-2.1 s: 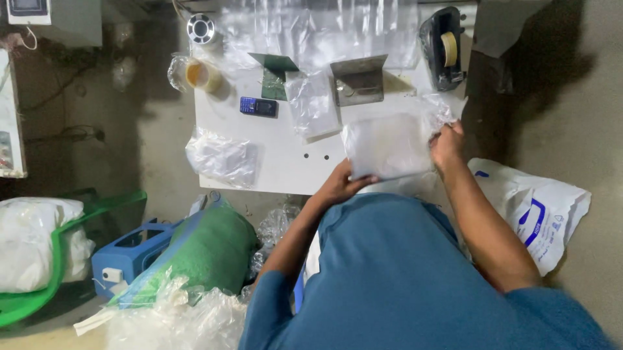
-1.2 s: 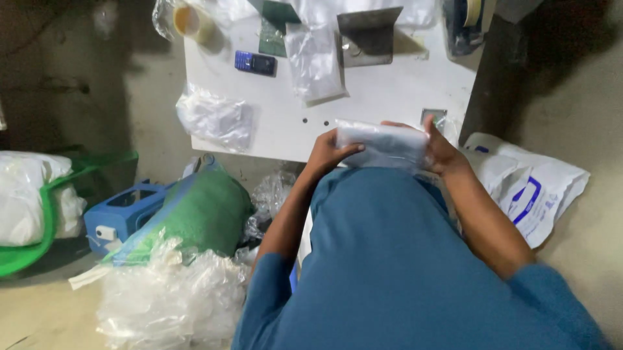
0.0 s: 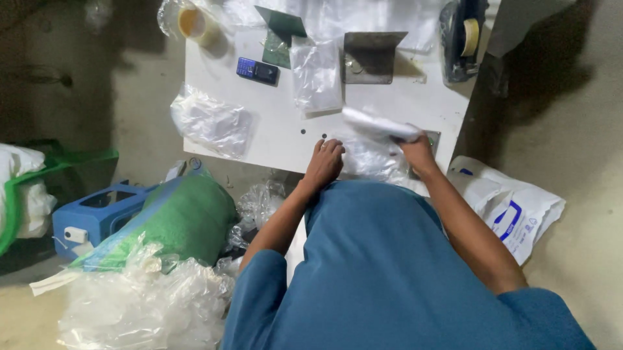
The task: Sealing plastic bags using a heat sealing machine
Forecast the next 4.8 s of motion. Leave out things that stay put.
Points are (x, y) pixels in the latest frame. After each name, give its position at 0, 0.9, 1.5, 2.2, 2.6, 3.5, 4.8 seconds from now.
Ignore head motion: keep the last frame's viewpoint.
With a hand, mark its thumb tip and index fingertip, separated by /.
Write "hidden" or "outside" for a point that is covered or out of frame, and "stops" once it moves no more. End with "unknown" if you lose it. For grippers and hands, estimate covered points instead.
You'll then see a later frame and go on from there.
folded stack of clear plastic bags: (382, 124) (373, 151) (386, 143) (387, 135) (392, 137) (378, 143) (387, 140)
flat bundle of clear plastic bags: (373, 158) (370, 167) (385, 159) (385, 151) (390, 153) hidden hidden
clear plastic wrapper bag: hidden hidden hidden (232, 117) (247, 116) (291, 109) (387, 140)
left hand: (342, 160)/(343, 153) (364, 160)/(356, 132) (278, 128)/(280, 128) (251, 123)/(249, 127) (270, 121)/(266, 124) (311, 113)/(312, 115) (434, 150)/(432, 147)
right hand: (389, 143)/(396, 130) (371, 152)/(389, 147) (398, 154)/(393, 149) (412, 134)/(407, 127) (425, 142)/(418, 134) (421, 133)/(417, 126) (399, 148)/(394, 149)

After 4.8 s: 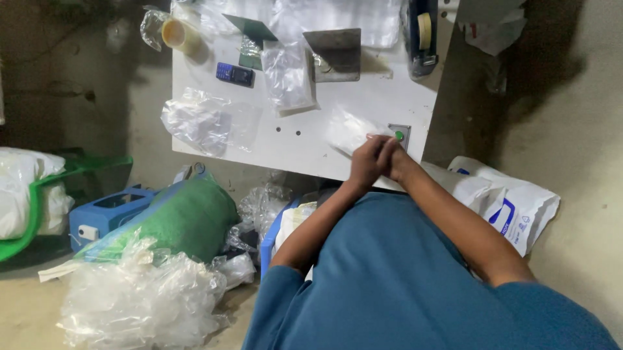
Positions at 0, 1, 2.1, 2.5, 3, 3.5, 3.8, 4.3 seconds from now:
folded stack of clear plastic bags: (355, 133) (348, 151) (344, 152) (330, 138) (329, 110) (351, 116) (350, 138) (317, 87)
clear plastic wrapper bag: (355, 133) (348, 151) (344, 152) (330, 138) (329, 110) (351, 116) (350, 138) (317, 87)
left hand: (391, 139)/(390, 136) (347, 139)/(347, 131) (344, 137)/(337, 130) (334, 126)/(327, 126) (332, 118)/(328, 118) (353, 122)/(351, 119) (344, 122)/(341, 114) (259, 74)/(261, 74)
right hand: (374, 143)/(371, 145) (348, 153)/(354, 117) (347, 135)/(350, 122) (413, 75)/(416, 75) (432, 71)/(433, 84) (357, 110)/(365, 127) (340, 126)/(356, 125) (313, 81)/(330, 79)

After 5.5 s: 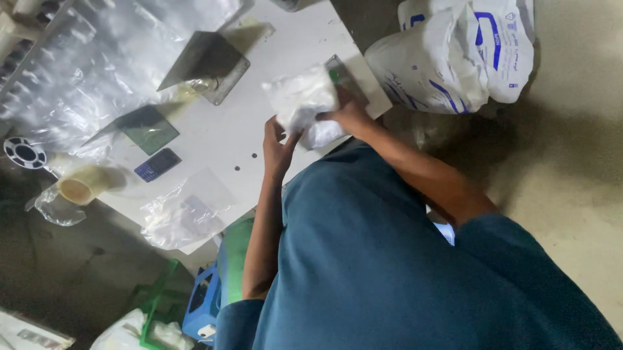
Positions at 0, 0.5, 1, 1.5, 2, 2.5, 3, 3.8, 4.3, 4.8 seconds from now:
folded stack of clear plastic bags: (307, 95) (490, 44) hidden hidden hidden hidden hidden hidden hidden hidden
wrapped packet of plastic bags: (319, 128) (482, 64) hidden hidden hidden hidden hidden hidden hidden hidden
clear plastic wrapper bag: (307, 95) (490, 44) hidden hidden hidden hidden hidden hidden hidden hidden
stack of long clear plastic bags: hidden hidden hidden outside (164, 12) outside (199, 158) (312, 128) (240, 133) (248, 113)
stack of long clear plastic bags: hidden hidden hidden (75, 96) (89, 101) (106, 158) (235, 126) (222, 135) stops
left hand: (299, 131)/(278, 118) (329, 117)/(320, 117) (299, 122)/(292, 124) (147, 150)/(153, 147) (70, 129)/(89, 127) (124, 185)/(117, 174) (229, 123)/(183, 135) (300, 161)/(292, 155) (233, 140)/(246, 136) outside
right hand: (312, 118)/(324, 87) (492, 50)/(510, 34) (423, 3)/outside (277, 99)/(272, 87) (192, 9)/(204, 2) outside (252, 133)/(259, 121) (337, 87)/(331, 102) (266, 143)/(260, 120) (262, 130)/(257, 97)

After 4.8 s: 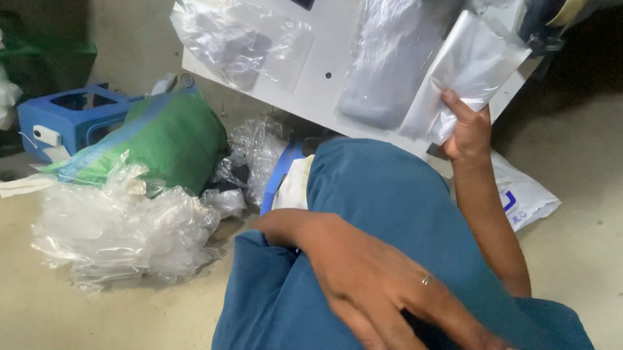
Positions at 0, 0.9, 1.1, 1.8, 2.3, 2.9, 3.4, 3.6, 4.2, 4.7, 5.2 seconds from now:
stack of long clear plastic bags: (467, 78) (465, 82) (470, 90) (462, 148) (506, 170) (490, 124) (481, 141) stops
stack of long clear plastic bags: (394, 63) (394, 63) (394, 63) (394, 63) (394, 63) (394, 63) (416, 61) (429, 77) (431, 150) (446, 84) (506, 85)
clear plastic wrapper bag: (282, 53) (287, 36) (289, 32) (429, 99) (485, 163) (507, 140) (495, 144) stops
left hand: (391, 335)/(439, 340) (305, 54)/(303, 55) (308, 52)/(306, 54) (407, 74)/(406, 80) (440, 118)/(438, 113) (457, 108)/(457, 102) (411, 63)/(391, 68) (412, 111)/(402, 99) (405, 151)/(399, 108) (431, 94)/(422, 89) (393, 127)/(398, 120)
right hand: (442, 97)/(462, 76) (436, 93)/(459, 86) (434, 93)/(454, 87) (415, 125)/(419, 113) (431, 120)/(423, 115) (442, 133)/(438, 125) (443, 58)/(436, 66) (456, 95)/(438, 85) (439, 131)/(421, 149) (428, 114)/(442, 101) (473, 109)/(490, 103)

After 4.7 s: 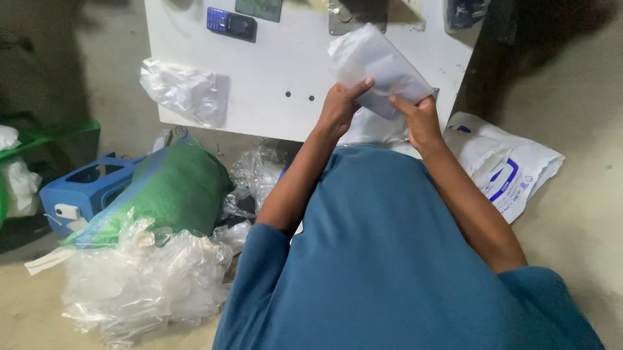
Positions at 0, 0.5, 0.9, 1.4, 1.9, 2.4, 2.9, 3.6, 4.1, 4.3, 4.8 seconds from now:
stack of long clear plastic bags: (375, 129) (375, 129) (375, 129) (308, 113) (215, 114) (283, 96) (284, 95) (288, 94) (312, 97) (315, 98) (301, 104)
stack of long clear plastic bags: (380, 70) (436, 55) (356, 91) (345, 95) (334, 100) (355, 83) (358, 81) (360, 71) (373, 79) stops
left hand: (377, 82)/(372, 80) (362, 121)/(365, 113) (342, 105)/(339, 85) (345, 116)/(344, 90) (308, 109)/(306, 100) (209, 89)/(216, 97) (220, 82)/(223, 88) (255, 93)/(242, 98) (246, 95)/(240, 99) (235, 93)/(235, 101) (223, 84)/(222, 88)
right hand: (380, 101)/(391, 86) (422, 85)/(437, 75) (368, 102)/(371, 85) (353, 90)/(381, 91) (341, 113)/(348, 96) (378, 89)/(380, 83) (366, 97)/(382, 80) (370, 89)/(385, 72) (375, 96)/(393, 81) (377, 98)/(397, 81) (370, 95)/(391, 78)

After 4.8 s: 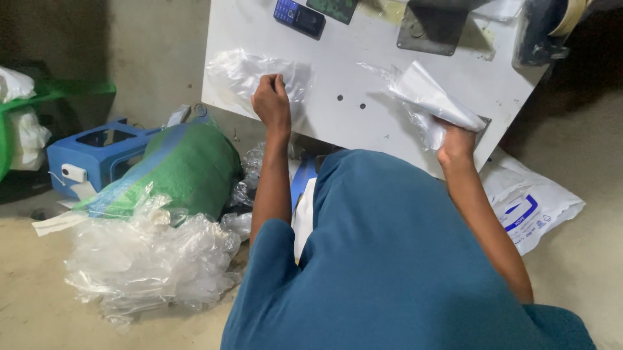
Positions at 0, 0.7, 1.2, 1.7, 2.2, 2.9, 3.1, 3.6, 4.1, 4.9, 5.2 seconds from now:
stack of long clear plastic bags: (435, 97) (445, 103) (437, 98) (410, 109) (455, 125) (470, 95) (437, 108) (418, 110) (409, 136) (442, 73) (428, 85)
clear plastic wrapper bag: (280, 83) (282, 78) (283, 84) (352, 103) (410, 77) (466, 93) (437, 108) (422, 99) (409, 136) (442, 73) (428, 85)
left hand: (281, 75)/(278, 79) (298, 84)/(296, 83) (292, 79)/(291, 87) (397, 89)/(395, 90) (440, 84)/(435, 87) (500, 113)/(505, 108) (429, 115)/(441, 95) (412, 102)/(417, 90) (406, 118)/(409, 107) (438, 87)/(440, 84) (426, 94)/(430, 91)
right hand: (430, 112)/(452, 99) (440, 120)/(463, 109) (444, 114)/(461, 105) (430, 113)/(439, 103) (461, 132)/(467, 124) (458, 106)/(451, 102) (437, 98)/(450, 92) (410, 137)/(423, 116) (421, 123)/(427, 115) (568, 24)/(560, 48) (544, 69)/(537, 86)

